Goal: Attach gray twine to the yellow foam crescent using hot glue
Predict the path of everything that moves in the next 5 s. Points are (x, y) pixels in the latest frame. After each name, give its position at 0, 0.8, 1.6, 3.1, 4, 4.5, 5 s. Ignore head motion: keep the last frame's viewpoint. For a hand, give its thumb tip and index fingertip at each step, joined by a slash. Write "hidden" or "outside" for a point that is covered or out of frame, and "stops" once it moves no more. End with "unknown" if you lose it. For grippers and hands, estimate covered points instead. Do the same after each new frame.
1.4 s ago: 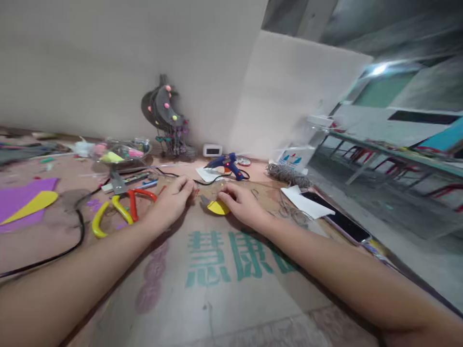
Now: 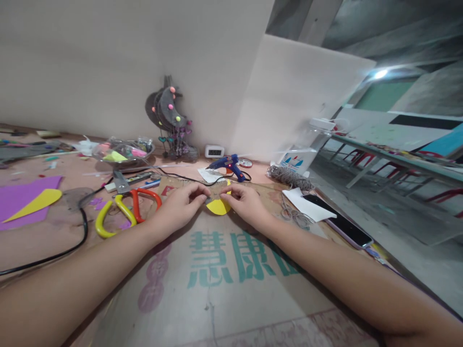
yellow foam crescent: (218, 206) (218, 210) (220, 206) (226, 211) (229, 211) (232, 214) (226, 197)
gray twine strand: hidden hidden hidden (208, 198) (208, 200) (210, 201) (204, 190)
left hand: (204, 197)/(209, 196) (206, 198)/(212, 197) (209, 200)/(217, 193) (208, 194)/(204, 203) (208, 194)/(206, 202) (209, 197)/(206, 206) (204, 186)/(201, 194)
right hand: (223, 195)/(221, 196) (218, 202)/(213, 197) (221, 197)/(221, 202) (236, 177)/(235, 183) (221, 195)/(216, 187) (216, 200)/(217, 203) (242, 179)/(230, 187)

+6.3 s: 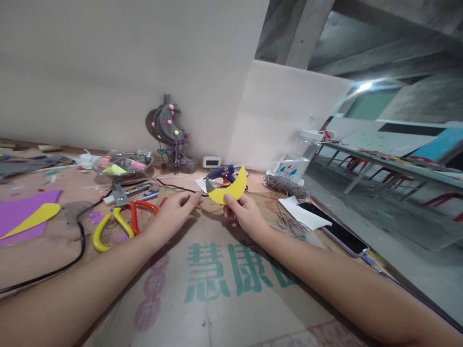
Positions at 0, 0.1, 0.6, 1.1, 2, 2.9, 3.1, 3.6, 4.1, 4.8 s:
yellow foam crescent: (232, 191) (230, 193) (229, 200) (230, 198) (227, 198) stops
gray twine strand: (208, 186) (204, 191) (201, 197) (203, 195) (204, 200) (204, 207) (204, 208) (203, 206) (204, 210) (204, 210)
left hand: (202, 195)/(202, 202) (207, 200)/(204, 206) (206, 207)/(200, 213) (204, 205)/(202, 209) (205, 200)/(204, 204) (205, 204)/(203, 210) (206, 203)/(206, 207) (205, 200)/(206, 202) (206, 204)/(200, 211) (206, 203)/(205, 209)
right hand: (226, 195)/(228, 213) (221, 199)/(226, 216) (215, 208)/(218, 222) (217, 206)/(216, 218) (217, 206)/(220, 221) (214, 213)/(221, 228) stops

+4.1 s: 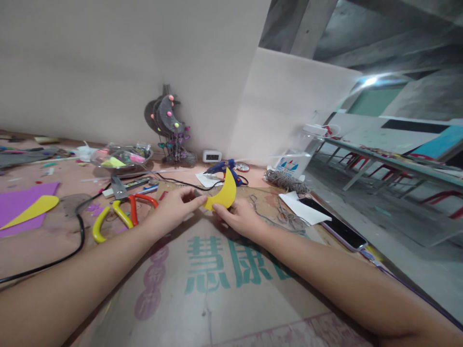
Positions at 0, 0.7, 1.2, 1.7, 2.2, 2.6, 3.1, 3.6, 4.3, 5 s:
yellow foam crescent: (226, 195) (226, 195) (228, 192) (227, 192) (227, 192) (226, 192) (226, 193) (221, 203) (198, 220) (196, 234)
gray twine strand: (205, 204) (204, 204) (204, 200) (202, 196) (202, 196) (201, 198) (202, 199) (206, 197) (208, 204) (210, 216)
left hand: (207, 198)/(201, 205) (206, 197)/(205, 203) (203, 196)/(200, 204) (203, 192)/(204, 196) (203, 190)/(203, 195) (203, 189)/(202, 189) (202, 193)/(198, 196) (203, 189)/(197, 200) (206, 192)/(197, 205) (209, 199)/(201, 211)
right hand: (215, 206)/(220, 218) (215, 206)/(220, 219) (217, 200)/(218, 213) (216, 201)/(219, 216) (216, 201)/(221, 215) (216, 201)/(221, 214) (216, 202)/(220, 214) (217, 206)/(217, 204) (218, 215)/(214, 217) (232, 200)/(229, 197)

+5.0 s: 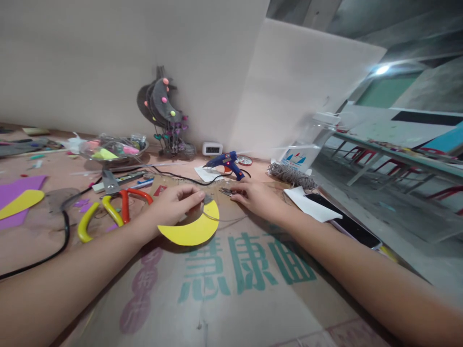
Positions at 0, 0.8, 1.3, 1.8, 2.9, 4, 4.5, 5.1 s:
small dark thread snips: (228, 193) (221, 198) (220, 202) (219, 203) stops
gray twine strand: (209, 213) (209, 219) (208, 219) (208, 219) (207, 221) stops
right hand: (233, 196)/(230, 193) (226, 201)/(214, 191) (228, 202)/(216, 197) (228, 203)/(215, 199) (226, 201)/(216, 201) (222, 204)/(213, 200) (226, 202)/(214, 200) (227, 202)/(215, 203)

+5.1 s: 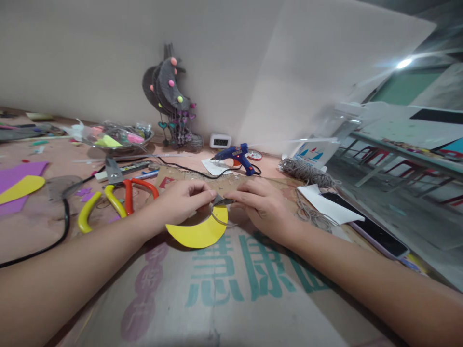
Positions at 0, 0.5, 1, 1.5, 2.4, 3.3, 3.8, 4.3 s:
yellow foam crescent: (202, 234) (204, 233) (210, 234) (211, 238) (206, 237) stops
small dark thread snips: (228, 200) (241, 183) (252, 192) (247, 201) (237, 193) (232, 200) stops
right hand: (240, 198)/(225, 198) (246, 185)/(239, 175) (231, 193)/(229, 194) (226, 198)/(226, 207) (242, 198)/(233, 186) (242, 201)/(231, 194) stops

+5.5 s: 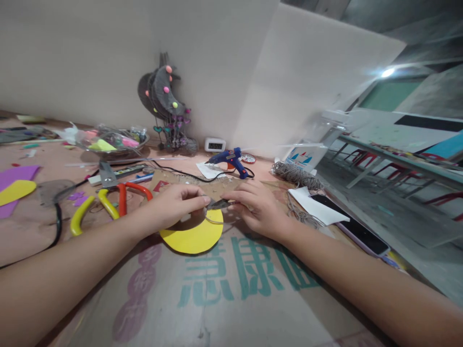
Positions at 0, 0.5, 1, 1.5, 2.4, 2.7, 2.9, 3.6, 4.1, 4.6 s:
small dark thread snips: (224, 203) (221, 206) (229, 194) (226, 199) (225, 201) (226, 200) (225, 200) (223, 203) (229, 196) (240, 199)
right hand: (232, 205)/(222, 198) (231, 205)/(220, 200) (235, 197)/(227, 190) (234, 201)/(224, 195) (232, 202)/(223, 199) (233, 201)/(224, 197) (232, 202)/(224, 197) (231, 203)/(223, 198) (234, 199)/(226, 192) (223, 201)/(224, 198)

